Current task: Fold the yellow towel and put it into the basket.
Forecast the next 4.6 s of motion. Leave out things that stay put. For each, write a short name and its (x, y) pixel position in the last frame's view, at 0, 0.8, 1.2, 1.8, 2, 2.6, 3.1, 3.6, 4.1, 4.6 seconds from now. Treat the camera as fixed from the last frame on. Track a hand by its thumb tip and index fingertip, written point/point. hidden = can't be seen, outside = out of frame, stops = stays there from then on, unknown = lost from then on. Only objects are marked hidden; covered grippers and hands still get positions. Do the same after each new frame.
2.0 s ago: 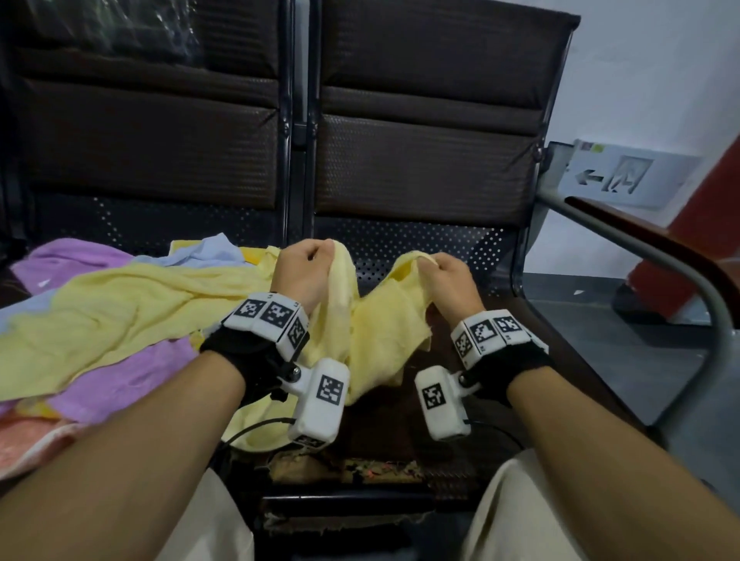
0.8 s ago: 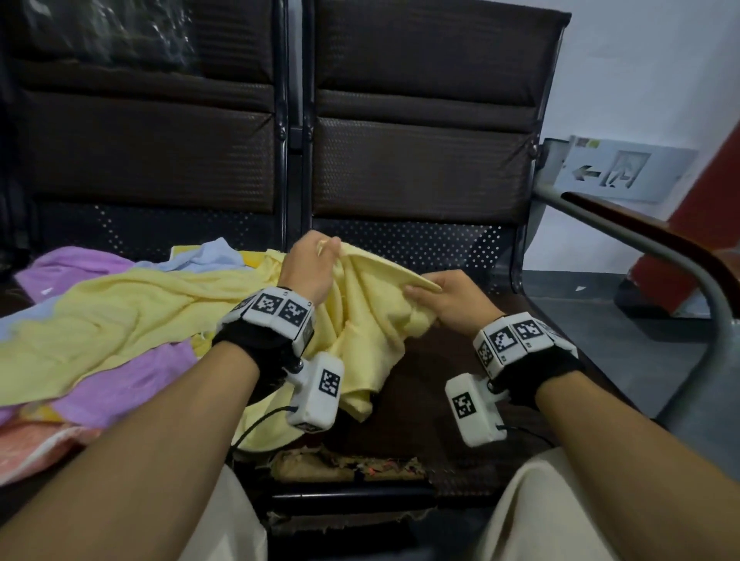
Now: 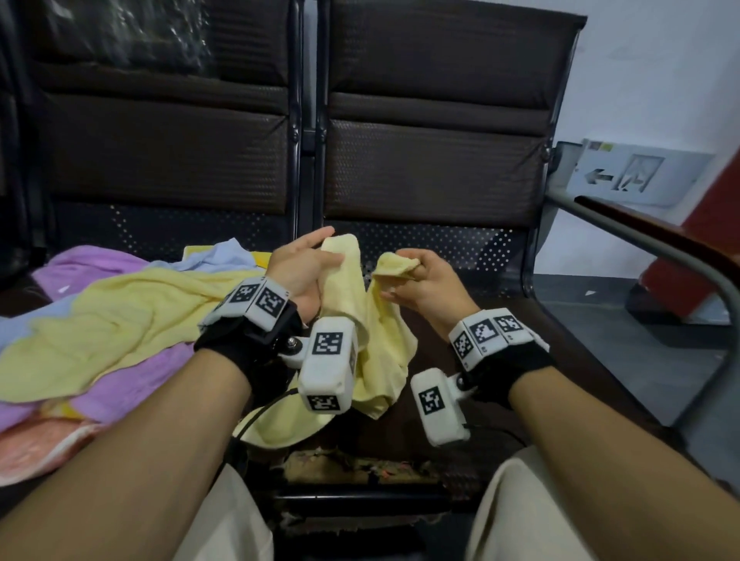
pale yellow towel: (368, 335) (352, 353) (358, 345) (361, 356) (361, 354) (365, 356) (332, 336) (342, 345) (333, 354) (339, 354)
left hand: (342, 260)/(335, 230) (344, 277)/(362, 259) (344, 278)/(338, 299) (354, 262)/(352, 265) (348, 244)/(361, 266) (360, 273)/(369, 270) (257, 249)/(250, 250) (226, 257)/(231, 275) (212, 268)/(225, 281) (215, 266)/(223, 270)
right hand: (393, 289)/(395, 259) (360, 302)/(360, 309) (395, 270)/(391, 280) (354, 282)/(357, 283) (359, 277)/(362, 277) (368, 275)/(389, 283) (408, 346)/(427, 341) (462, 324)/(457, 308) (459, 328)/(462, 335) (465, 339)/(489, 339)

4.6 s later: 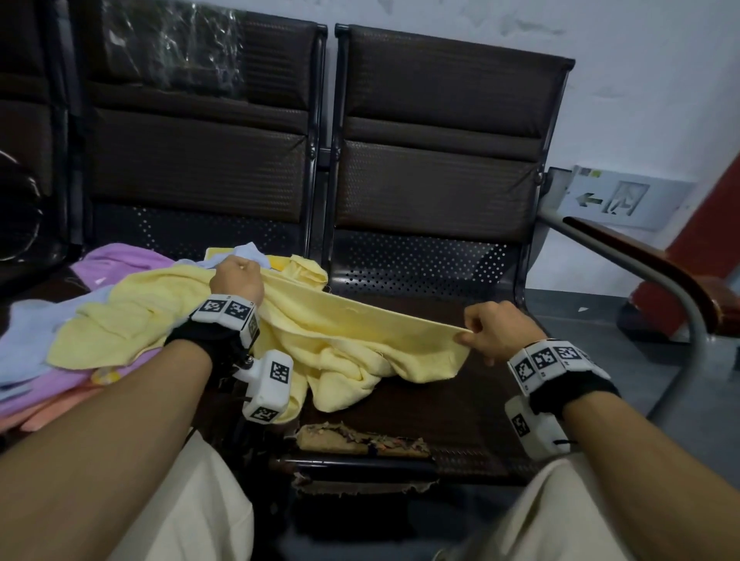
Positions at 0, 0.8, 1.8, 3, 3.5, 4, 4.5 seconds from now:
pale yellow towel: (347, 344) (359, 344) (413, 325) (395, 359) (396, 365) (378, 364) (386, 352)
left hand: (244, 264)/(249, 267) (261, 279)/(265, 284) (295, 221)/(301, 208) (382, 275)/(393, 268) (385, 286)/(395, 284) (332, 265)/(344, 273) (379, 301)/(376, 285)
right hand: (457, 336)/(476, 336) (472, 284)/(470, 287) (544, 224)/(540, 235) (386, 288)/(392, 286) (385, 293)/(405, 284) (378, 328)/(391, 328) (425, 300)/(435, 297)

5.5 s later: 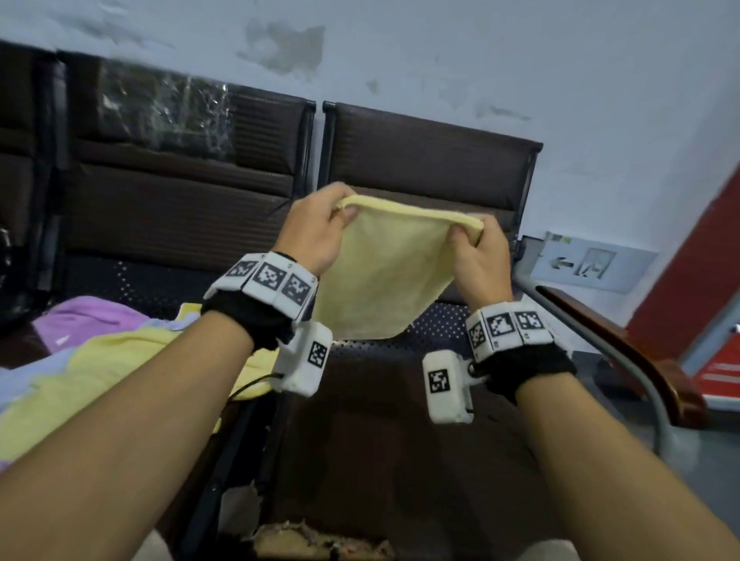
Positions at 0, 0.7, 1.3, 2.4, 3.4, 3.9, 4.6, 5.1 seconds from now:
pale yellow towel: (385, 266) (374, 489) (366, 445) (367, 441) (399, 428) outside outside outside
left hand: (354, 208)/(357, 209) (334, 425)/(334, 436) (324, 416)/(322, 389) (330, 418)/(333, 411) (413, 420)/(404, 367) (533, 405)/(521, 398) outside outside
right hand: (456, 228)/(455, 226) (425, 426)/(425, 442) (398, 417)/(397, 406) (405, 433)/(401, 416) (400, 389)/(411, 356) (676, 385)/(693, 366) outside outside

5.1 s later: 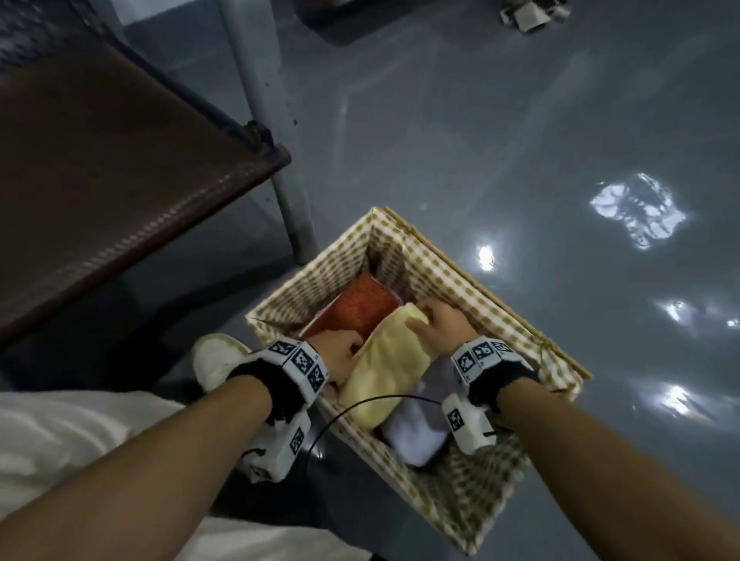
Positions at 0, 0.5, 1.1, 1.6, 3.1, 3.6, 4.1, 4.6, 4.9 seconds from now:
pale yellow towel: (385, 364) (383, 404) hidden hidden hidden hidden hidden hidden hidden
left hand: (358, 355)/(362, 342) (153, 186)/(178, 192) outside outside outside outside outside outside outside
right hand: (407, 318)/(415, 309) (275, 191)/(272, 197) outside outside outside outside outside outside outside

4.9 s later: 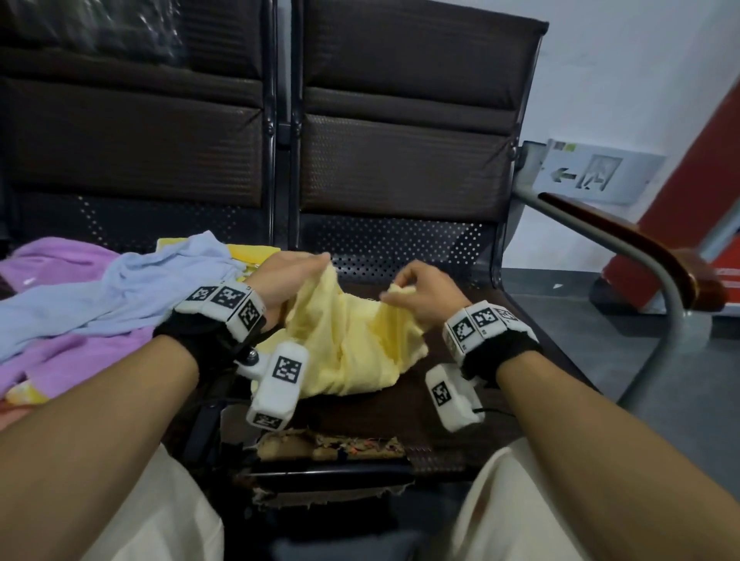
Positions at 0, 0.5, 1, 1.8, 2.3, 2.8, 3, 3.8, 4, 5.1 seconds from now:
pale yellow towel: (347, 339) (333, 325) (329, 316) (345, 331) (350, 333) (339, 321) (335, 319) (327, 343) (320, 332) (308, 313)
left hand: (330, 257)/(336, 275) (324, 256)/(329, 262) (295, 212)/(304, 227) (334, 268)/(340, 268) (352, 259)/(358, 269) (316, 237)/(326, 248) (298, 229)/(311, 237) (316, 263)/(327, 274) (280, 247)/(297, 254) (191, 229)/(200, 231)
right hand: (380, 290)/(396, 284) (347, 256)/(347, 275) (368, 222)/(356, 220) (357, 262)/(354, 263) (351, 259)/(352, 262) (361, 291)/(377, 290) (367, 318)/(380, 314) (363, 344)/(364, 319) (389, 356)/(392, 348) (405, 305)/(405, 303)

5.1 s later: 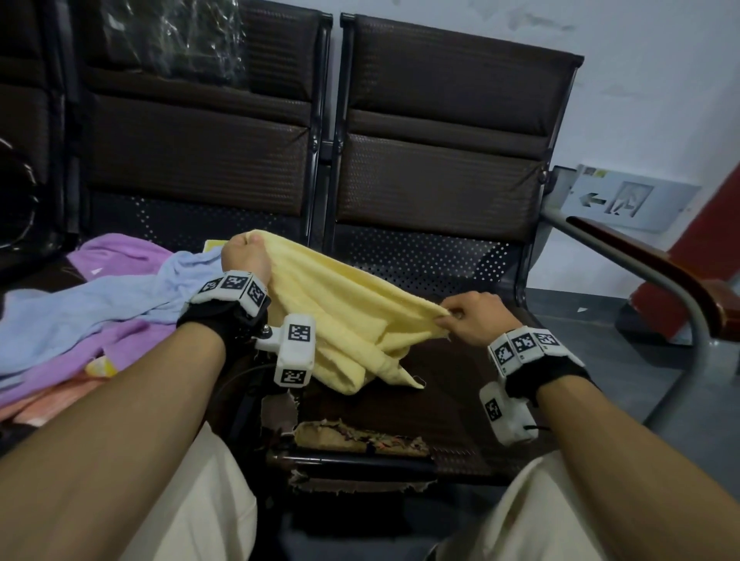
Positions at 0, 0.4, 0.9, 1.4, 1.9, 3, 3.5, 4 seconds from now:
pale yellow towel: (349, 315) (351, 317) (355, 320) (379, 268) (389, 285) (383, 357) (386, 367) (389, 372)
left hand: (250, 234)/(255, 236) (261, 236)/(270, 244) (270, 232)/(276, 235) (274, 173)/(287, 181) (255, 117)/(270, 124) (367, 245)/(367, 249) (380, 260)/(388, 265) (389, 265)/(398, 272)
right hand: (435, 315)/(434, 314) (447, 309)/(446, 309) (448, 316)/(456, 313) (506, 194)/(510, 205) (564, 153)/(564, 168) (405, 251)/(405, 256) (378, 273)/(389, 269) (386, 269)/(401, 264)

